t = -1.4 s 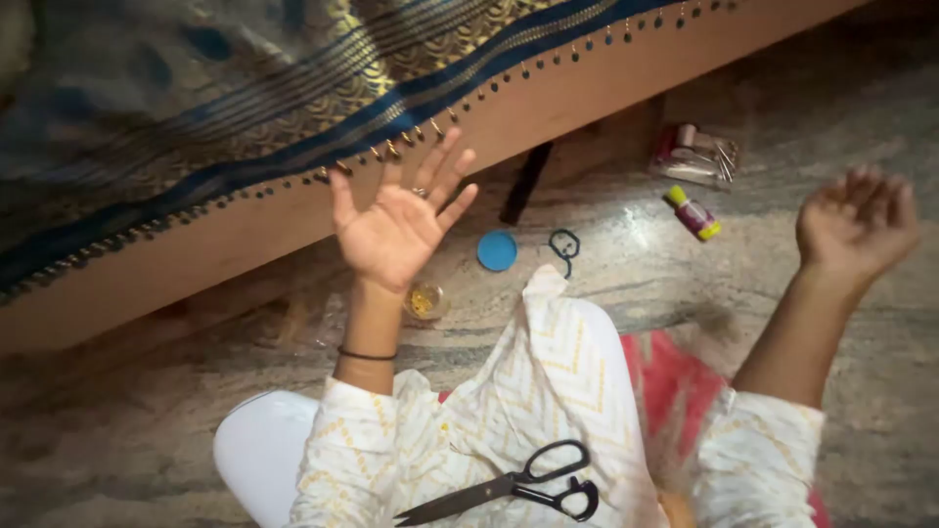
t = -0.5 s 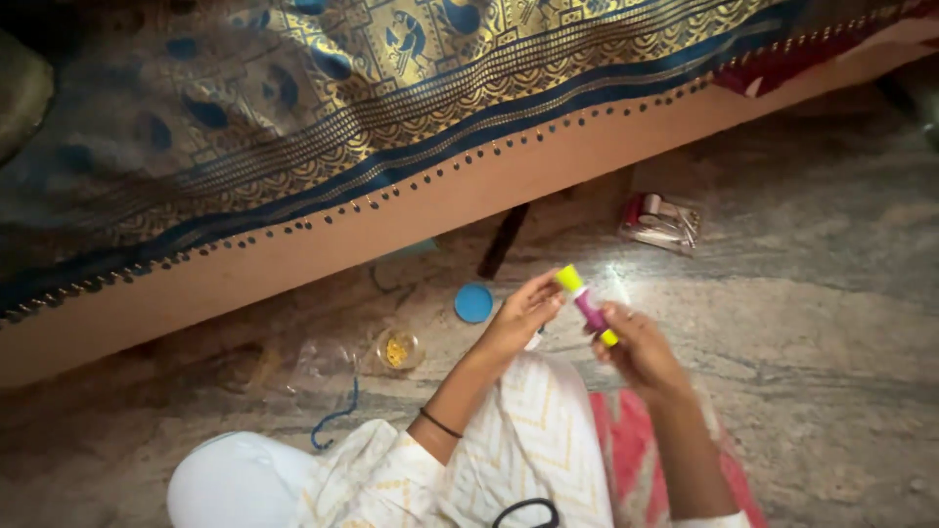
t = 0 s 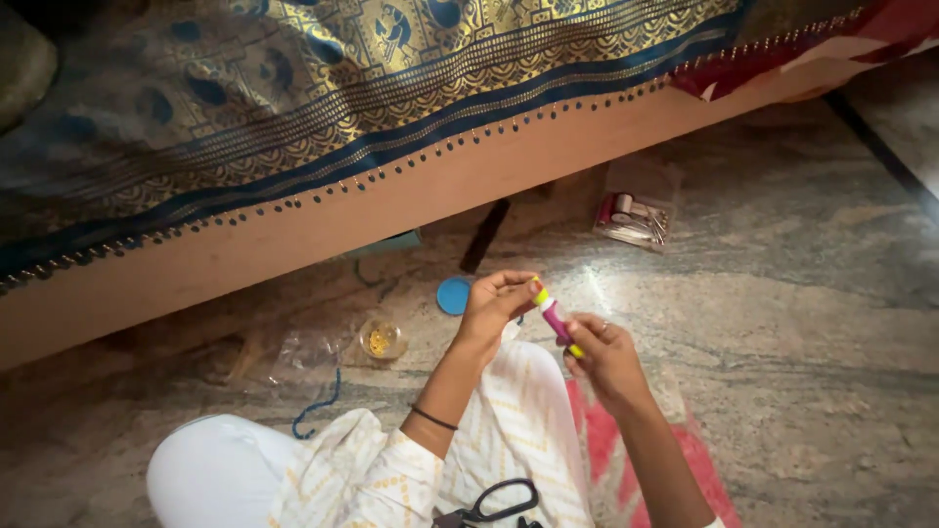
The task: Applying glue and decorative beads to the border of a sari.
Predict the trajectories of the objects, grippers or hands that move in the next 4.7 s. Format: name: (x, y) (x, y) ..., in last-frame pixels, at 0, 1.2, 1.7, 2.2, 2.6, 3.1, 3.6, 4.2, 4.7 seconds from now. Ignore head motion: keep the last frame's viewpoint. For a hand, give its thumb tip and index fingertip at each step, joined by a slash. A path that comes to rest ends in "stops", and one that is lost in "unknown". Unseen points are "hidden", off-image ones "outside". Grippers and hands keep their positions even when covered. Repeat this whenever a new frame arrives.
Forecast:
purple and yellow glue bottle: (559, 324) (680, 334) (724, 262) (683, 264) (712, 286) (693, 291) (686, 301) (628, 237) (608, 135)
small yellow-green glue cap: (538, 289) (594, 311) (585, 321) stops
blue and gold sari with beaded border: (337, 95) (337, 95) (337, 95) (337, 95) (404, 76) (426, 82) (423, 85) (395, 29) (324, 13)
left hand: (534, 286)/(537, 276) (599, 317)/(593, 306) (622, 294)/(619, 262) (603, 284)/(597, 277) (504, 153)/(502, 136) (506, 149)/(498, 142) (499, 133)/(500, 131) outside outside
right hand: (575, 321)/(560, 325) (673, 357)/(679, 341) (750, 278)/(724, 267) (704, 268)/(688, 262) (741, 281)/(717, 266) (717, 288)/(693, 273) (702, 299)/(680, 285) (628, 242)/(627, 235) (607, 152)/(623, 136)

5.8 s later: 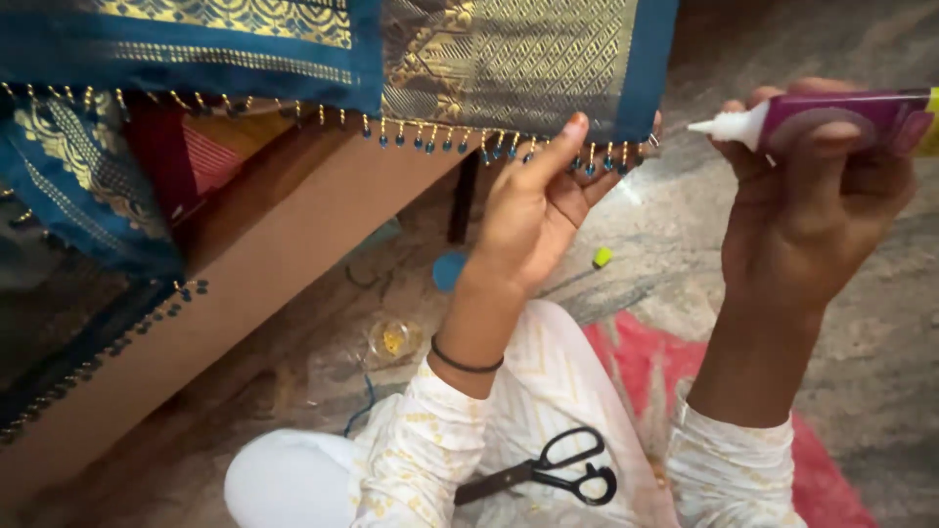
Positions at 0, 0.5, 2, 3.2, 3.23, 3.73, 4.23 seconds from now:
purple and yellow glue bottle: (833, 123) (799, 137) (770, 145) (769, 129) (771, 129) (830, 169) (751, 117)
blue and gold sari with beaded border: (352, 51) (375, 69) outside (403, 2) (402, 2) (413, 8) (352, 35)
left hand: (574, 120)/(620, 112) (595, 140)/(611, 133) (618, 126)/(634, 110) (646, 137)/(660, 136) (646, 138)/(659, 138) (654, 141)/(669, 127) (637, 139)/(635, 117)
right hand: (837, 140)/(807, 115) (769, 131)/(841, 140) (736, 151)/(767, 108) (720, 133)/(744, 115) (720, 133)/(745, 115) (771, 166)/(791, 165) (681, 118)/(715, 110)

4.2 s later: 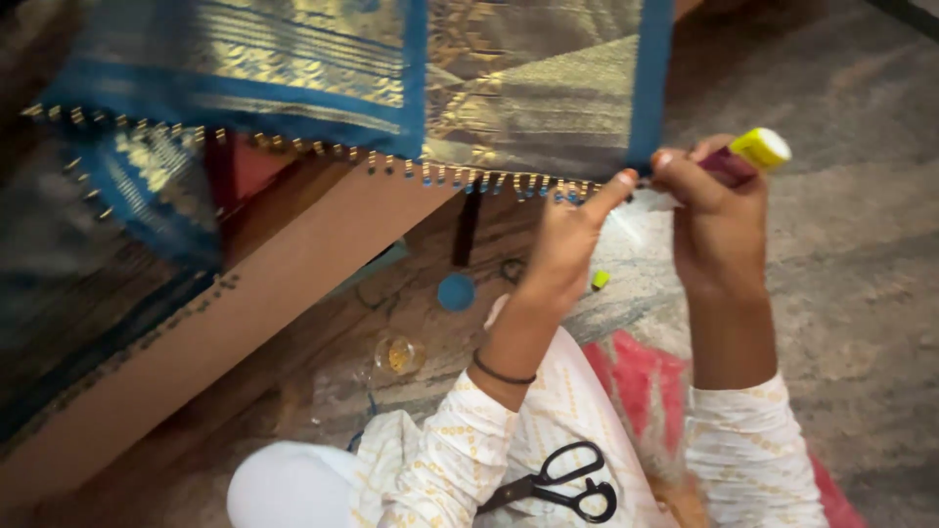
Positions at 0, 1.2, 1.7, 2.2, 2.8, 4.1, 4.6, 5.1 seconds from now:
purple and yellow glue bottle: (731, 163) hidden hidden hidden hidden (678, 169) (668, 164) (666, 163)
blue and gold sari with beaded border: (381, 85) hidden (388, 116) (393, 145) (406, 150) (395, 151) (390, 157) (389, 157)
left hand: (629, 179)/(628, 159) (552, 182)/(551, 170) (486, 157)/(516, 153) (524, 206)/(565, 199) (506, 201)/(542, 192) (518, 184)/(561, 178) (476, 176)/(542, 183) (472, 180)/(555, 179)

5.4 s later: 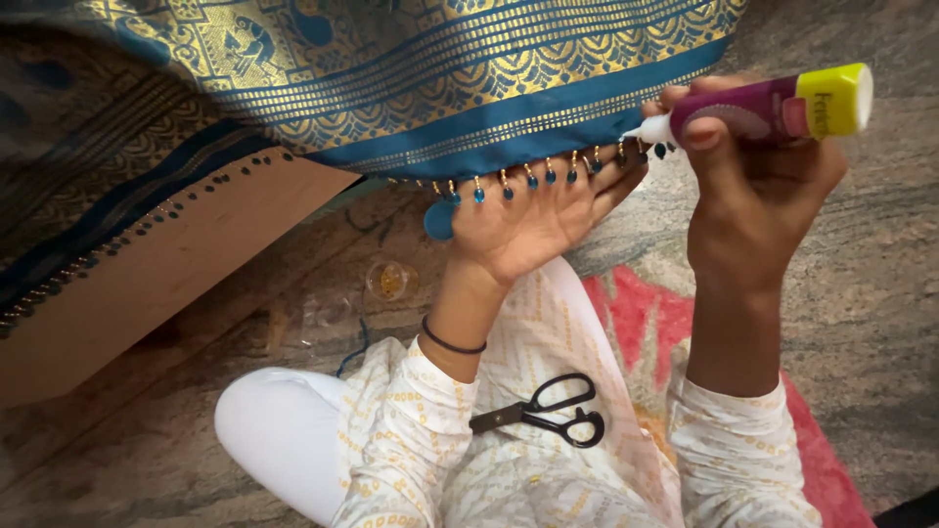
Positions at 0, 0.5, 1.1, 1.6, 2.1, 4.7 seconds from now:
purple and yellow glue bottle: (753, 113) (756, 99) (722, 96) (725, 96) (782, 93) hidden
blue and gold sari with beaded border: (411, 88) (411, 87) (410, 92) (410, 91) (413, 86) (71, 210)
left hand: (509, 121)/(597, 132) (514, 126)/(599, 131) (517, 135)/(597, 137) (505, 137)/(582, 146) (491, 126)/(601, 123) (82, 345)/(82, 292)
right hand: (693, 116)/(713, 86) (696, 107)/(724, 80) (653, 115)/(673, 99) (653, 116)/(667, 106) (707, 104)/(728, 95) (593, 113)/(584, 111)

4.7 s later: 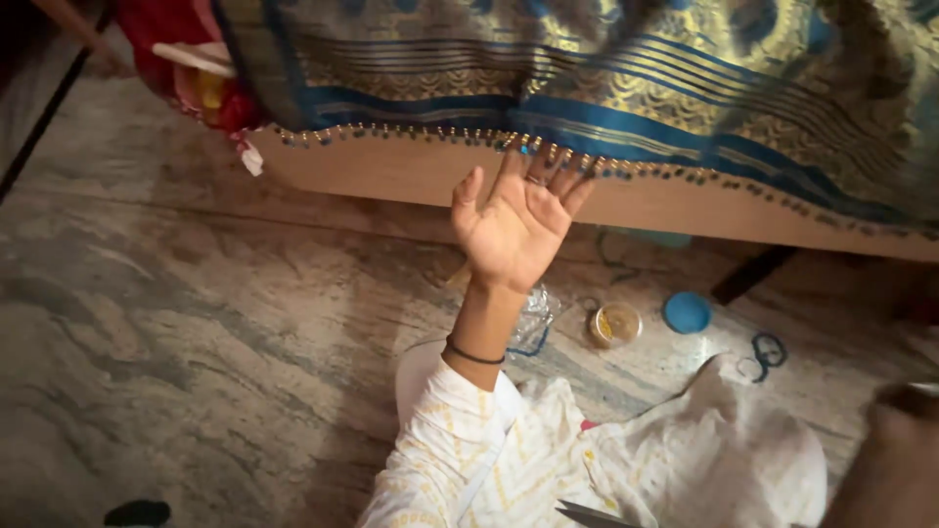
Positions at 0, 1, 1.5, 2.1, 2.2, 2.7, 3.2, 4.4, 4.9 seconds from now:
purple and yellow glue bottle: hidden (805, 255) (723, 156) (713, 151) (707, 149) (778, 191) (717, 165) (741, 189) (724, 178)
blue and gold sari with beaded border: (602, 81) (583, 66) (576, 65) (569, 62) (568, 61) (572, 65) (512, 55) (512, 68) (531, 66)
left hand: (475, 168)/(528, 136) (442, 173)/(516, 129) (450, 180)/(531, 131) (451, 181)/(535, 126) (450, 181)/(535, 125) (436, 181)/(513, 144) (465, 168)/(529, 141) (410, 162)/(450, 132) (404, 172)/(461, 135)
right hand: outside/(938, 321) (780, 248)/(789, 233) (669, 152)/(681, 127) (661, 147)/(672, 135) (660, 144)/(676, 126) (743, 192)/(737, 189) (733, 143)/(698, 151) (755, 175)/(729, 185) (723, 196)/(710, 191)

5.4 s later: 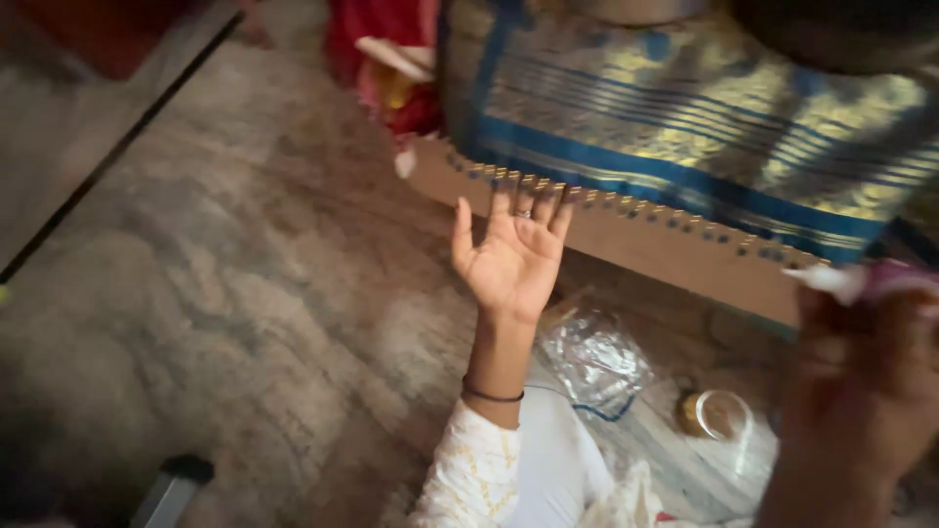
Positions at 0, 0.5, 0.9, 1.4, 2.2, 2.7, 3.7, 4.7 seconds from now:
purple and yellow glue bottle: (898, 286) (763, 202) (580, 125) (531, 129) (522, 126) (625, 143) (930, 366) outside
blue and gold sari with beaded border: (690, 125) (614, 105) (603, 63) (600, 68) (606, 74) (650, 75) (867, 136) outside
left hand: (459, 199)/(508, 168) (391, 175)/(417, 148) (450, 157)/(457, 133) (447, 154)/(453, 139) (447, 155)/(452, 130) (435, 161)/(441, 143) (459, 181)/(513, 152) (604, 199)/(720, 193)
right hand: (907, 314)/(883, 311) (809, 207)/(797, 191) (570, 129)/(576, 112) (505, 133)/(521, 111) (497, 130)/(510, 123) (610, 142)/(621, 135) (927, 372)/outside outside

